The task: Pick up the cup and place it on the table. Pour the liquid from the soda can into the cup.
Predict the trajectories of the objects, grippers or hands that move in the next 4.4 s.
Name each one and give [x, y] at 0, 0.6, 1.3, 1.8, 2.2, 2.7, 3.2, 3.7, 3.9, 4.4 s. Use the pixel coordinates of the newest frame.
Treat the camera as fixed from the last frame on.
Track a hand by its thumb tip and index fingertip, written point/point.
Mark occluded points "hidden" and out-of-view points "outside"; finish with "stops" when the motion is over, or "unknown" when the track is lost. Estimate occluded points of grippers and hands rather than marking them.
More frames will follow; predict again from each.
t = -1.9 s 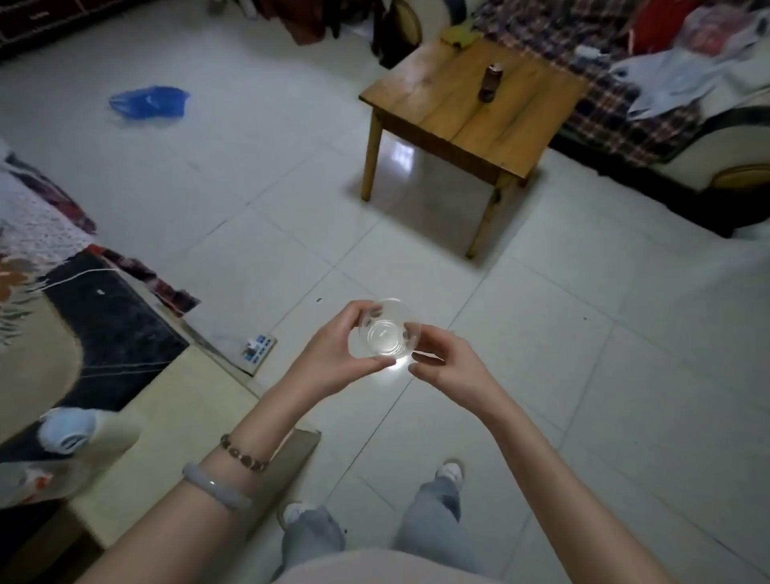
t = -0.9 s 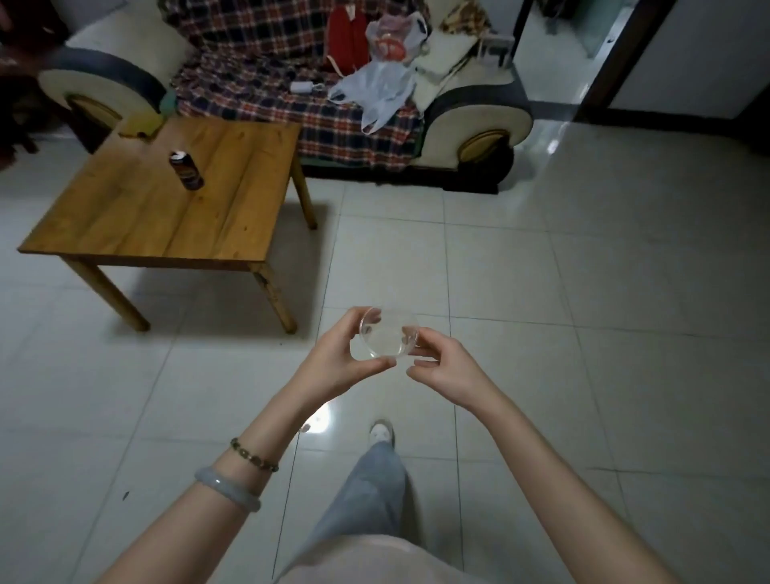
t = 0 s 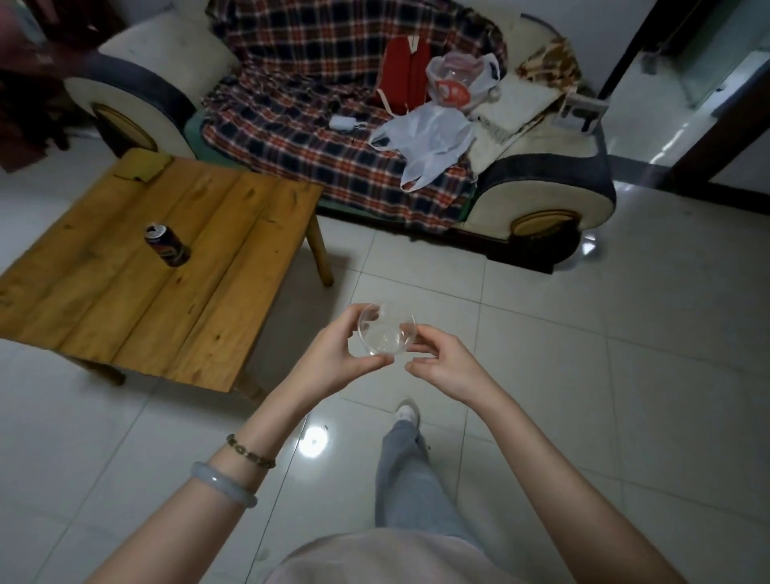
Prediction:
clear plastic cup: [387, 329] [372, 164] [238, 101] [184, 107] [177, 149] [191, 193] [196, 200] stops
left hand: [394, 357]/[382, 307] [385, 186]/[361, 157] [257, 119]/[228, 102] [206, 120]/[172, 111] [196, 157]/[167, 156] [207, 195]/[182, 196] [211, 202]/[191, 204] [214, 204]/[188, 205] [216, 211]/[184, 213] [197, 207]/[166, 206]
right hand: [406, 363]/[396, 330] [392, 199]/[373, 180] [264, 123]/[244, 115] [209, 120]/[188, 119] [202, 156]/[183, 156] [213, 201]/[196, 200] [214, 209]/[203, 208] [218, 204]/[202, 206] [218, 193]/[199, 193] [180, 181]/[159, 180]

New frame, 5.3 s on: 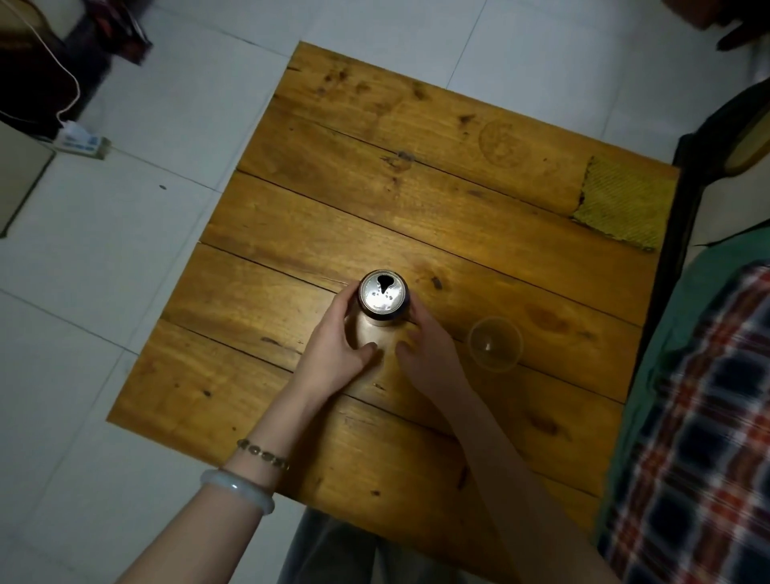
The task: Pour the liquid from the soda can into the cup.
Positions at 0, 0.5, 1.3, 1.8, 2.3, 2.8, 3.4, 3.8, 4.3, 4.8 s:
blue Pepsi soda can: [384, 297] [380, 302] [397, 284] [548, 302] [579, 379] [547, 375] [540, 372] [535, 372] stops
left hand: [378, 347]/[364, 281] [384, 387]/[360, 312] [377, 354]/[366, 283] [503, 368]/[510, 283] [540, 444]/[539, 371] [513, 442]/[515, 375] [525, 440]/[523, 380] [519, 442]/[523, 385] [535, 445]/[528, 388] [530, 442]/[527, 388]
right hand: [401, 346]/[406, 287] [378, 336]/[387, 272] [377, 316]/[401, 259] [516, 348]/[567, 268] [556, 406]/[585, 356] [531, 402]/[557, 353] [521, 390]/[551, 347] stops

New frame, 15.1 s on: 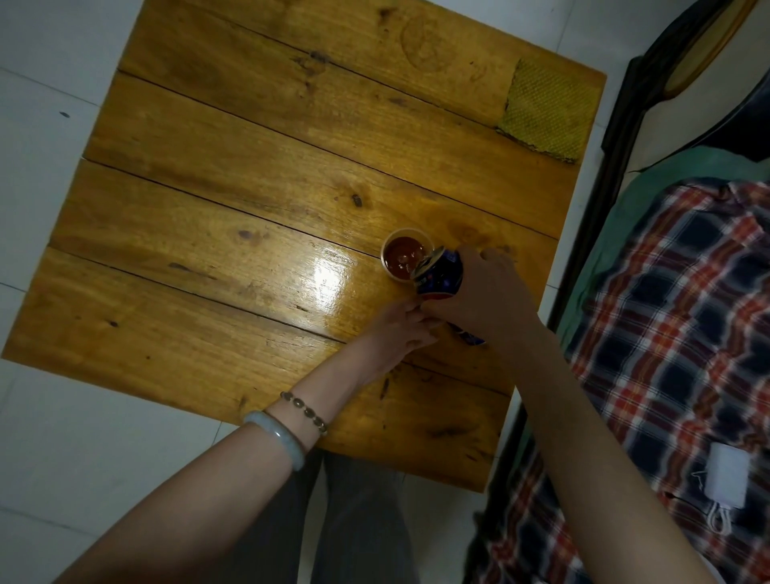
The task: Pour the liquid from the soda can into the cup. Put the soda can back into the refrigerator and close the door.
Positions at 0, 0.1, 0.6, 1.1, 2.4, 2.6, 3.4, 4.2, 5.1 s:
blue Pepsi soda can: [442, 276] [441, 276] [442, 275] [443, 275] [298, 216] [300, 225] [310, 233] [170, 250] hidden
left hand: [429, 342]/[443, 300] [429, 344]/[443, 300] [428, 343]/[442, 298] [426, 343]/[441, 299] [267, 286]/[272, 212] [267, 286]/[274, 223] [313, 265]/[286, 205] [215, 290]/[144, 230] unknown
right hand: [420, 297]/[454, 257] [419, 296]/[455, 254] [420, 294]/[455, 252] [419, 296]/[455, 256] [278, 251]/[303, 184] [278, 255]/[303, 200] [329, 271]/[326, 224] [270, 303]/[252, 260] unknown

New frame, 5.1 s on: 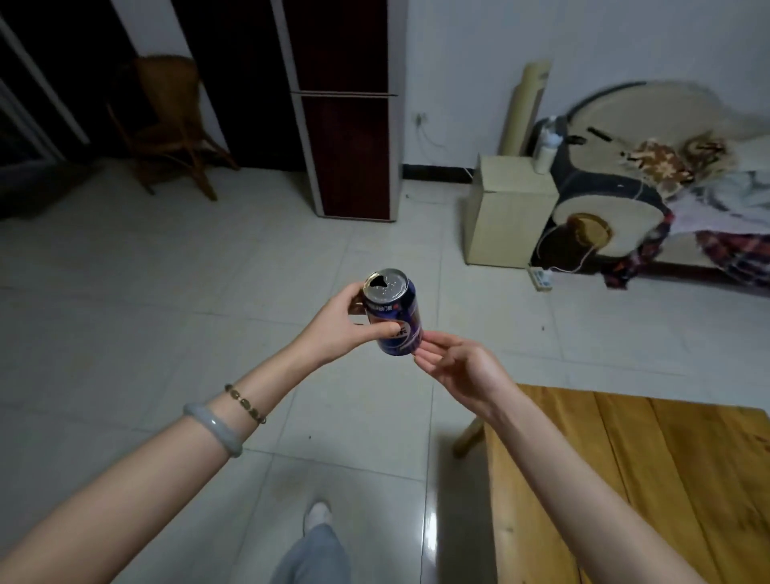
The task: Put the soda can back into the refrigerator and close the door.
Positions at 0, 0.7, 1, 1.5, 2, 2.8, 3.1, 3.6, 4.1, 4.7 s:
blue Pepsi soda can: [392, 312] [189, 191] [191, 159] [217, 95] [224, 71] [227, 28] [237, 17] [246, 6] stops
left hand: [402, 330]/[383, 288] [190, 197]/[187, 176] [193, 163]/[191, 147] [222, 100]/[214, 86] [226, 71]/[224, 66] [230, 31]/[228, 23] [239, 19]/[238, 13] [249, 11]/outside [247, 5]/outside [244, 2]/outside
right hand: [438, 371]/[415, 341] [235, 227]/[218, 216] [232, 188]/[214, 181] [251, 121]/[239, 120] [256, 99]/[243, 92] [249, 54]/[244, 52] [260, 44]/[253, 40] [267, 31]/[262, 29] outside [278, 7]/[274, 3]

